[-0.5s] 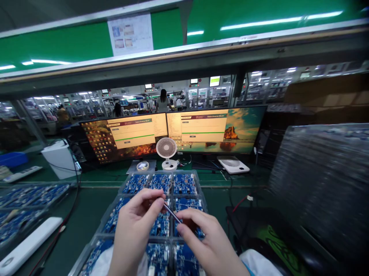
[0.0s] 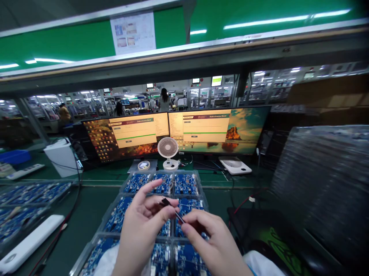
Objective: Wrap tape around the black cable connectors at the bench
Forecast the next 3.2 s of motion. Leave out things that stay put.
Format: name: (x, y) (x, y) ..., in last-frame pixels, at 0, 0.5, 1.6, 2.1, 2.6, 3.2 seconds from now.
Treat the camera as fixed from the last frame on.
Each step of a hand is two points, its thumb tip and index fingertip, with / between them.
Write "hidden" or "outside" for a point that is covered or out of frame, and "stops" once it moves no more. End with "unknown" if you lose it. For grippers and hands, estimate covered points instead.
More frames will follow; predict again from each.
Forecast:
thin multi-wire cable with black connector: (178, 215) (178, 215) (171, 202) (171, 200) (168, 210) (167, 214)
left hand: (176, 202)/(160, 181) (171, 199)/(157, 180) (145, 186)/(140, 183) (152, 191)/(138, 174) (150, 203)/(136, 183) (148, 211)/(140, 197)
right hand: (181, 222)/(180, 232) (184, 222)/(180, 229) (196, 208)/(193, 214) (197, 203)/(197, 210) (195, 210)/(196, 218) (194, 210)/(195, 218)

